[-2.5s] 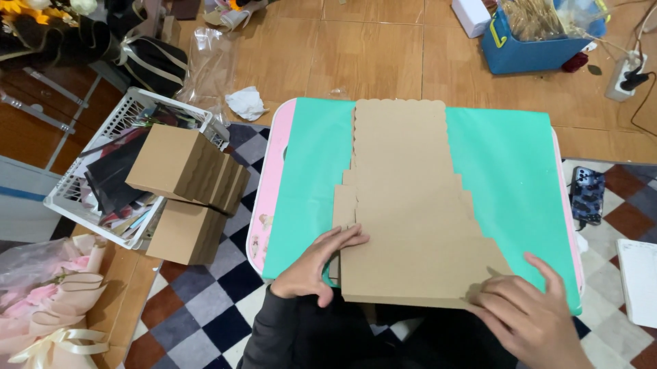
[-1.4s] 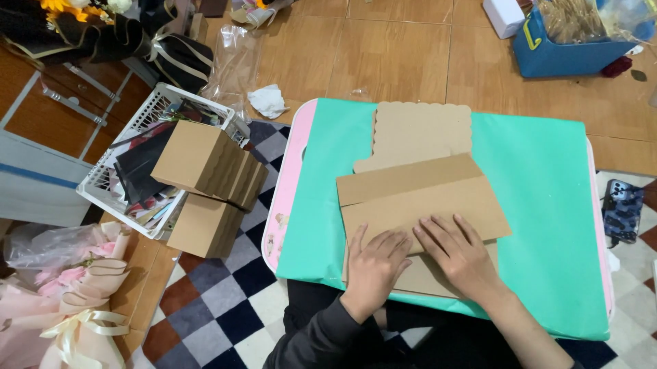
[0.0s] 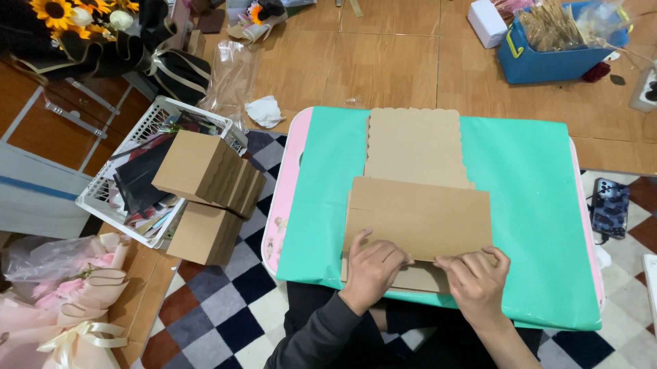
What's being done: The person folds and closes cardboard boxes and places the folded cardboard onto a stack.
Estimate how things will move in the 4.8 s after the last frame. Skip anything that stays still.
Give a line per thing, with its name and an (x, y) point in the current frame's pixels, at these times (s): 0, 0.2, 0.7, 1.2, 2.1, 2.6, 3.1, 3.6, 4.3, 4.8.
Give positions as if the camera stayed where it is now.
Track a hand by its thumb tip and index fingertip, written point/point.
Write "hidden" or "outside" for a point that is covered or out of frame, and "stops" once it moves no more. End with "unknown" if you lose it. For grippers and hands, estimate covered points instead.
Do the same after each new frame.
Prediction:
flat brown cardboard box blank with scalloped flap: (419, 220) (425, 219) (421, 219) (419, 222) (421, 246) (418, 244) (427, 253) (432, 280) (429, 290) (421, 285)
left hand: (403, 249)/(402, 264) (385, 248)/(390, 257) (384, 250)/(385, 260) (355, 234)/(333, 211) (350, 229)/(354, 230) (376, 208)/(367, 186) (386, 218)/(373, 188) (375, 212)/(384, 208) (412, 260)/(415, 232) (419, 241)/(416, 219)
right hand: (447, 252)/(443, 266) (448, 256)/(448, 264) (457, 257)/(453, 263) (498, 243)/(505, 226) (521, 259)/(511, 266) (475, 220)/(482, 197) (462, 231)/(469, 207) (462, 241)/(456, 223) (461, 238)/(448, 230) (421, 230)/(427, 223)

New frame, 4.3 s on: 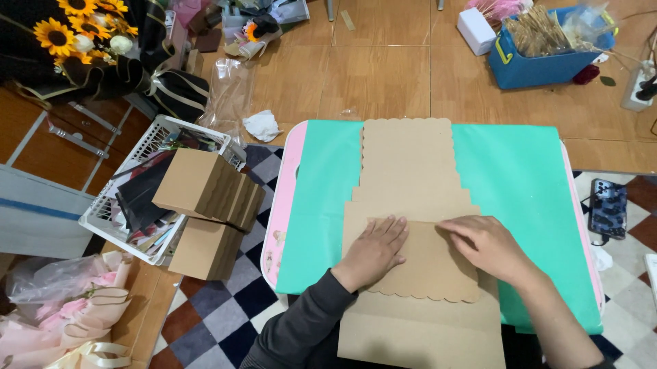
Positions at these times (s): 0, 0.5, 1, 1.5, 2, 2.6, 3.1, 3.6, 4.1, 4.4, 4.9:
flat brown cardboard box blank with scalloped flap: (423, 287) (416, 283) (419, 279) (420, 280) (416, 283) (410, 287) (415, 264) (410, 268) (414, 265) (402, 263) (406, 265)
left hand: (405, 258)/(408, 230) (411, 239)/(408, 217) (406, 218)/(401, 222) (388, 218)/(382, 219) (397, 275)/(392, 232) (378, 246)/(410, 230) (392, 180)/(395, 177) (410, 210)/(407, 186) (400, 197)/(392, 174) (406, 197)/(399, 176) (380, 187)/(376, 175)
right hand: (452, 235)/(440, 227) (415, 229)/(420, 222) (416, 220)/(420, 220) (438, 219)/(440, 217) (434, 245)/(445, 210) (450, 241)/(441, 237) (433, 178)/(429, 176) (428, 203)/(421, 194) (437, 198)/(432, 179) (414, 195)/(405, 179) (457, 201)/(442, 184)

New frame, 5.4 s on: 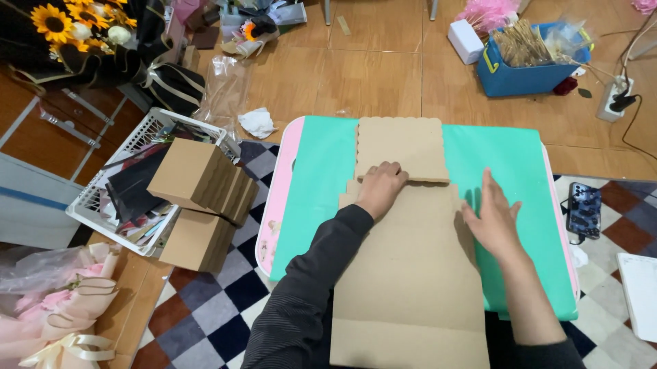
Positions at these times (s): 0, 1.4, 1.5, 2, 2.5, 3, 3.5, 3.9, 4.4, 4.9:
flat brown cardboard box blank with scalloped flap: (409, 272) (379, 221) (380, 222) (378, 226) (377, 228) (376, 224) (376, 221) (375, 226) stops
left hand: (401, 182)/(404, 178) (429, 313)/(431, 255) (429, 309)/(429, 254) (438, 264)/(426, 242) (433, 266)/(432, 241) (437, 259)/(436, 238) (437, 258)/(436, 236) (438, 263)/(439, 223) (436, 262)/(437, 231) (438, 264)/(435, 233)
right hand: (465, 207)/(488, 171) (446, 298)/(439, 274) (449, 289)/(441, 270) (446, 249)/(460, 235) (444, 271)/(472, 227) (451, 193)/(457, 171) (452, 203)/(453, 201) (440, 243)/(440, 211) (446, 236)/(439, 207) (451, 238)/(448, 208)

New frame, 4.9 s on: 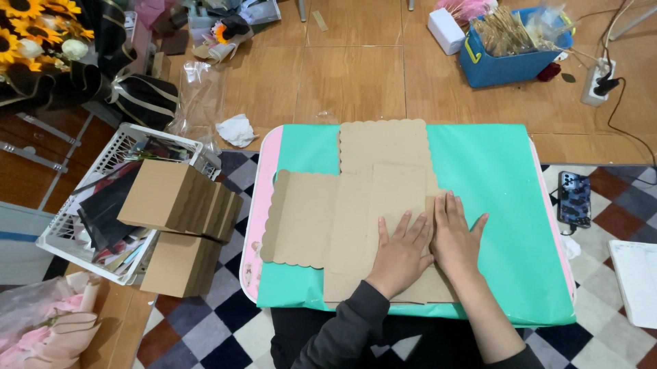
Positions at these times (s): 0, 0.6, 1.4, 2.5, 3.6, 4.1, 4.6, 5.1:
left hand: (433, 257)/(428, 225) (395, 303)/(402, 265) (394, 233)/(384, 231) (366, 265)/(342, 223) (415, 306)/(407, 258) (416, 299)/(407, 257) (393, 221)/(394, 197) (394, 217)/(389, 193)
right hand: (445, 228)/(440, 197) (449, 229)/(438, 198) (428, 223)/(426, 203) (406, 265)/(415, 226) (394, 192)/(398, 164) (387, 227)/(388, 198) (387, 224)/(386, 207) (400, 221)/(398, 212)

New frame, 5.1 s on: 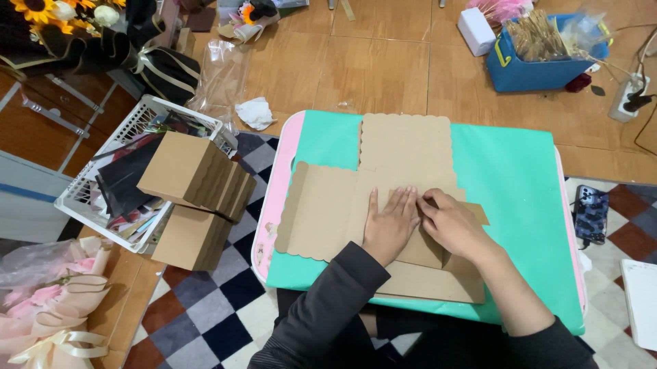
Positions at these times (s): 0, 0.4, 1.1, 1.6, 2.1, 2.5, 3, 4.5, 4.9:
flat brown cardboard box blank with scalloped flap: (387, 219) (385, 218) (384, 219) (405, 243) (401, 243) (404, 250) (404, 254) (425, 229) (428, 230)
left hand: (419, 217)/(415, 192) (412, 225)/(392, 191) (353, 289)/(360, 226) (384, 309)/(384, 265) (384, 292)/(373, 266) (380, 283)/(377, 260) (387, 294)/(383, 264) (358, 284)/(351, 266) (356, 258)/(348, 249)
right hand: (423, 222)/(421, 212) (428, 212)/(425, 204) (438, 209)/(442, 190) (392, 319)/(396, 264) (392, 279)/(400, 273) (392, 282)/(410, 266) (391, 290)/(410, 276) (382, 267)/(384, 266) (383, 259)/(393, 244)

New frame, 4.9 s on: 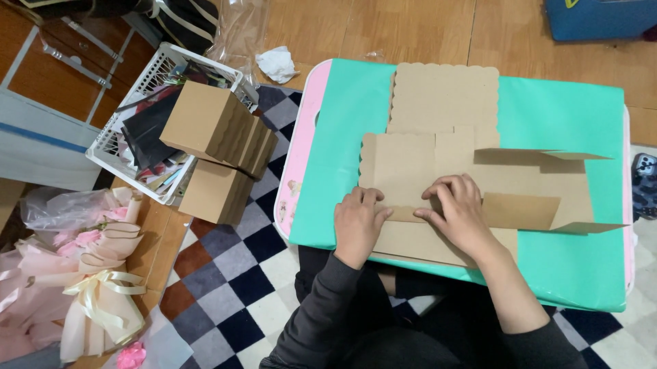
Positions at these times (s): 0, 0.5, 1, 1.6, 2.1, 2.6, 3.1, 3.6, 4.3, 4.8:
flat brown cardboard box blank with scalloped flap: (472, 182) (474, 185) (482, 185) (481, 185) (477, 190) (473, 189) (473, 191) (487, 187) stops
left hand: (389, 210)/(381, 200) (415, 223)/(405, 194) (392, 215)/(371, 170) (370, 231)/(374, 220) (371, 239)/(367, 227) (374, 230)/(373, 223) (370, 223)/(381, 215) (413, 222)/(398, 213) (451, 227)/(449, 193) (453, 216)/(455, 158)
right hand: (417, 212)/(429, 198) (415, 211)/(425, 181) (417, 216)/(438, 170) (422, 221)/(438, 172) (414, 225)/(435, 179) (411, 226)/(432, 179) (410, 229)/(405, 194) (422, 225)/(410, 190) (471, 165)/(478, 129) (466, 175)/(466, 157)

